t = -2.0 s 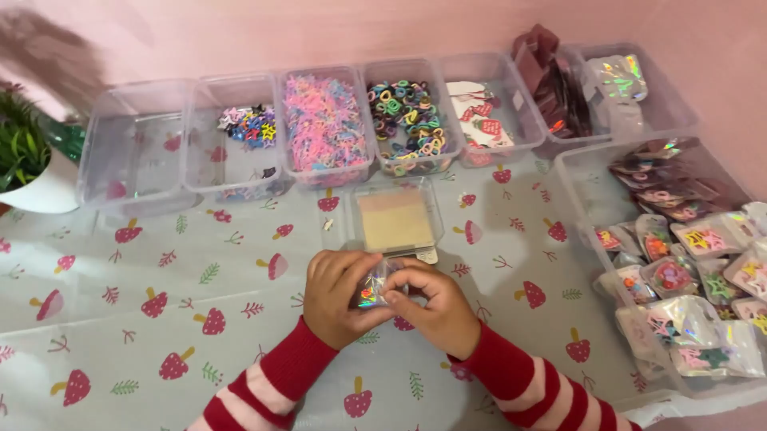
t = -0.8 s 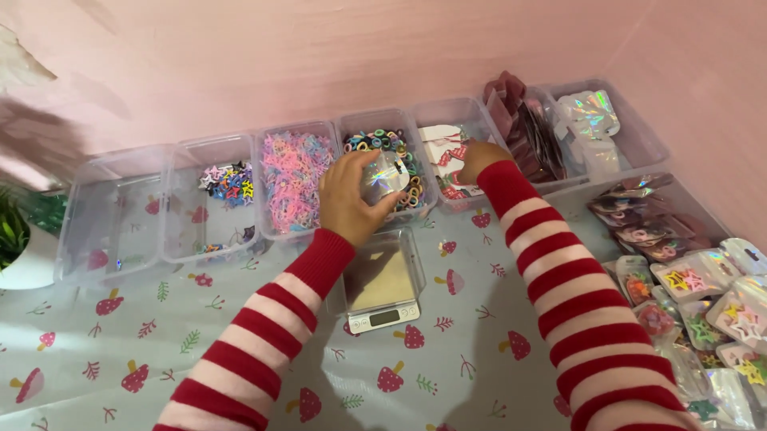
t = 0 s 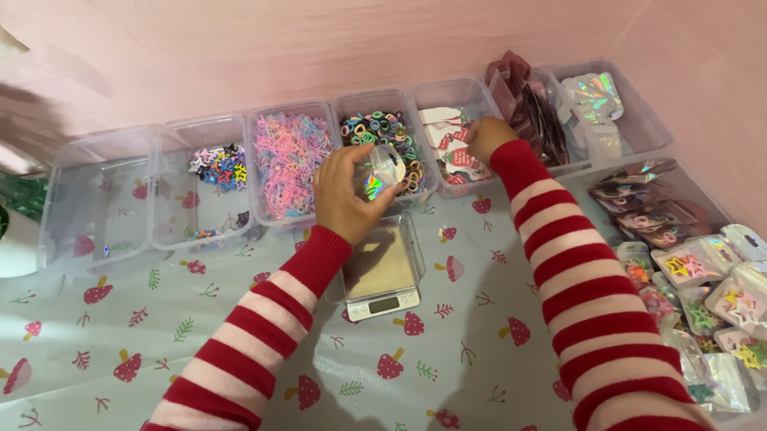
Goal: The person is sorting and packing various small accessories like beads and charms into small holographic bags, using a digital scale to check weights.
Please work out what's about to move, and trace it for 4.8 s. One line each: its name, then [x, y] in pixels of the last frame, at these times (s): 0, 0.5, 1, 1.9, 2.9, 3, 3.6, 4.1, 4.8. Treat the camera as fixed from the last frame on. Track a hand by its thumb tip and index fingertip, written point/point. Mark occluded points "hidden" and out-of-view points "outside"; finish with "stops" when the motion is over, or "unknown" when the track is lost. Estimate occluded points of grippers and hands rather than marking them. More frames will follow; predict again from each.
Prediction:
small holographic zip bag: [382, 172] [393, 163] [397, 160] [367, 239] [241, 290] stops
red sticker with white lettering: [463, 158] [456, 150] [450, 122] [356, 250] [237, 307] stops
left hand: [398, 188]/[370, 147] [411, 181]/[382, 140] [415, 180]/[387, 139] [391, 254]/[357, 209] [265, 304]/[234, 275] stops
right hand: [468, 149]/[466, 145] [459, 147]/[459, 141] [459, 118]/[457, 111] [390, 262]/[371, 195] [213, 173]/[231, 167] [211, 174]/[227, 170] [208, 149]/[205, 156] [201, 180]/[207, 171] [203, 163]/[223, 172]

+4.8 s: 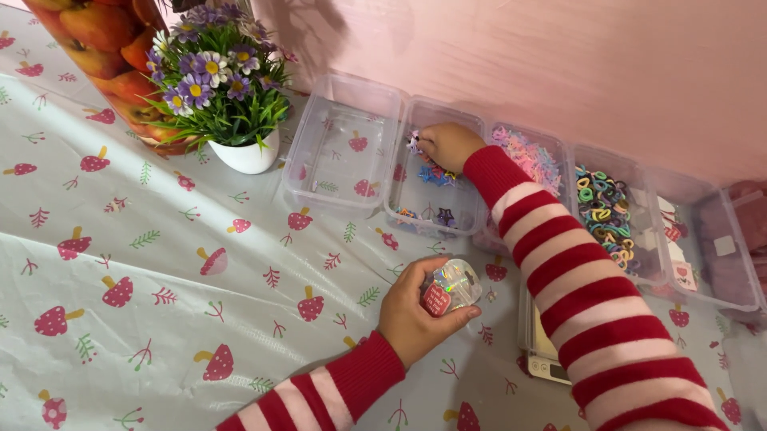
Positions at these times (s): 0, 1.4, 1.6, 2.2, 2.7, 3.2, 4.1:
small holographic zip bag: [449, 287] [470, 307] [475, 322] [527, 346] [477, 330] [448, 289] [441, 282]
red sticker with white lettering: [436, 299] [452, 312] [459, 325] [462, 330] [464, 334] [436, 295] [427, 288]
light purple and black star hair clips: [416, 142] [484, 299] [483, 319] [518, 354] [460, 348] [435, 310] [427, 302]
left hand: [478, 313]/[448, 267] [482, 325]/[468, 275] [488, 339]/[480, 291] [549, 362]/[531, 309] [505, 361]/[469, 298] [481, 317]/[441, 261] [469, 303]/[435, 255]
right hand: [418, 142]/[430, 158] [497, 310]/[498, 320] [499, 327]/[476, 326] [550, 347]/[535, 341] [599, 323]/[572, 308] [432, 180]/[429, 180] [427, 148]/[409, 154]

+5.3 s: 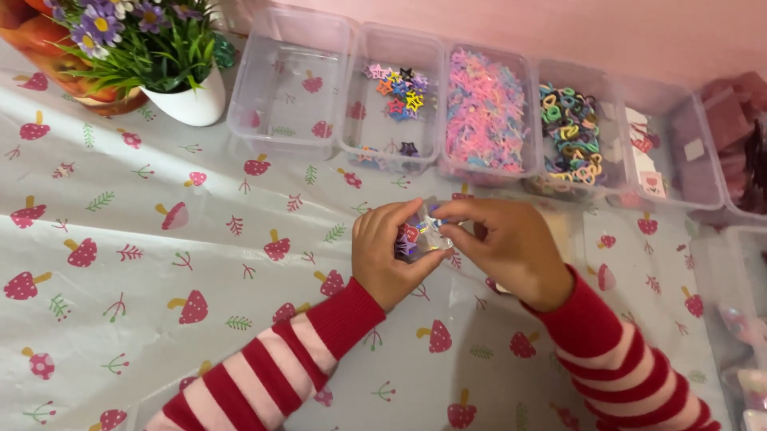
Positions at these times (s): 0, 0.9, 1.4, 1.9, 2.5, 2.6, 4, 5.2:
small holographic zip bag: [422, 233] [415, 232] [421, 226] [429, 236] [422, 249] [415, 243] outside outside
white and blue star hair clips: [431, 224] [407, 243] [403, 240] [429, 247] [424, 266] [420, 260] outside outside
left hand: [450, 253]/[420, 201] [444, 247]/[418, 201] [442, 248]/[414, 197] [424, 230]/[419, 218] [422, 234]/[418, 223] [416, 235]/[413, 222] unknown
right hand: [450, 227]/[436, 216] [446, 240]/[437, 209] [437, 233]/[447, 192] [440, 231]/[440, 214] [431, 239]/[430, 225] [432, 238]/[432, 226] outside outside

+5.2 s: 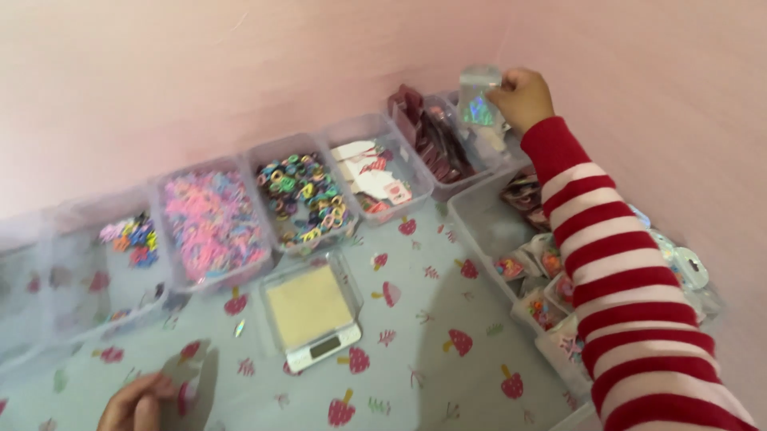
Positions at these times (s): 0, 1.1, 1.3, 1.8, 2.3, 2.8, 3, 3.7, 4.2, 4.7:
small holographic zip bag: [481, 97] [267, 390] [275, 388] [292, 398] [288, 404] [269, 371] [275, 295] [309, 226] [289, 272] [261, 342]
white sticker with pink heart: [397, 192] [397, 192] [397, 192] [397, 192] [397, 192] [397, 192] [397, 192] [361, 211] [328, 230] [271, 341]
left hand: [146, 397]/[156, 376] [302, 387]/[243, 353] [308, 387]/[260, 351] [319, 396]/[282, 366] [325, 407]/[285, 369] [308, 385]/[248, 337] [308, 308]/[259, 265] [341, 242]/[291, 200] [322, 287]/[268, 246] [298, 348]/[241, 315]
right hand: [490, 94]/[511, 97] [309, 390]/[290, 368] [308, 396]/[286, 385] [302, 403]/[293, 392] [300, 411]/[297, 408] [355, 264]/[356, 262] [394, 160]/[383, 160] [396, 169]/[403, 163] [327, 210]/[328, 210] [273, 341]/[263, 337]

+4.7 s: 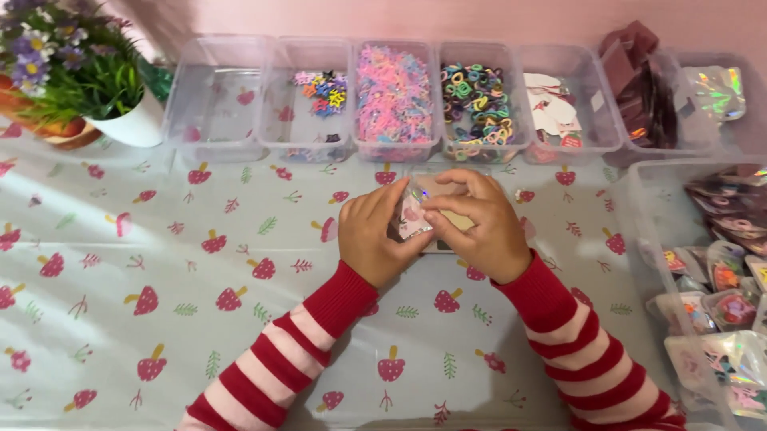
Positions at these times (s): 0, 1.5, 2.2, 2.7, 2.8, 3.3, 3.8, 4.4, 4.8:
small holographic zip bag: [415, 208] [301, 190] [301, 190] [304, 188] [304, 190] [304, 194] stops
white sticker with pink heart: [413, 215] [306, 210] [306, 211] [306, 208] [307, 208] hidden hidden hidden hidden
pink and orange star hair clips: [304, 79] [307, 83] [305, 80] [283, 140] [300, 171] [302, 192] [300, 196] [301, 202] [295, 205]
left hand: [434, 232]/[406, 179] [329, 205]/[290, 165] [327, 203]/[289, 163] [329, 204]/[289, 162] stops
right hand: [430, 210]/[424, 203] [320, 98]/[322, 94] [308, 81]/[321, 82] [286, 137]/[291, 146] [312, 169]/[310, 171] [311, 185]/[313, 193] [312, 189]/[309, 197] [310, 191]/[302, 192] [306, 195]/[289, 193]

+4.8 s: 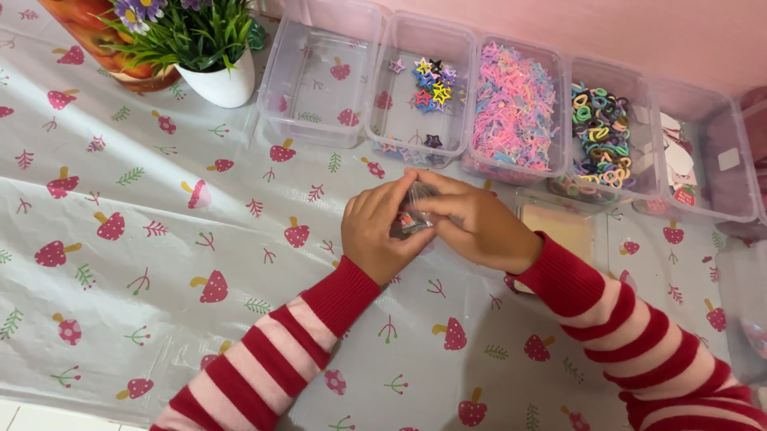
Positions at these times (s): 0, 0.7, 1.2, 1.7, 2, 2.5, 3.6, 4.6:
small holographic zip bag: [415, 210] [385, 191] stops
pink and orange star hair clips: [407, 220] [381, 207] stops
dark purple star hair clips: [433, 141] [433, 141] [433, 141] [433, 141] [433, 141] [433, 141] [430, 139] [416, 117]
left hand: [437, 226]/[410, 175] [419, 205]/[372, 160] stops
right hand: [429, 214]/[407, 207] [432, 148]/[425, 139] [427, 127]/[424, 125] [418, 116]/[415, 116] [430, 135]/[421, 128] [434, 131]/[425, 127] [428, 122]/[426, 129] [427, 120]/[421, 117]

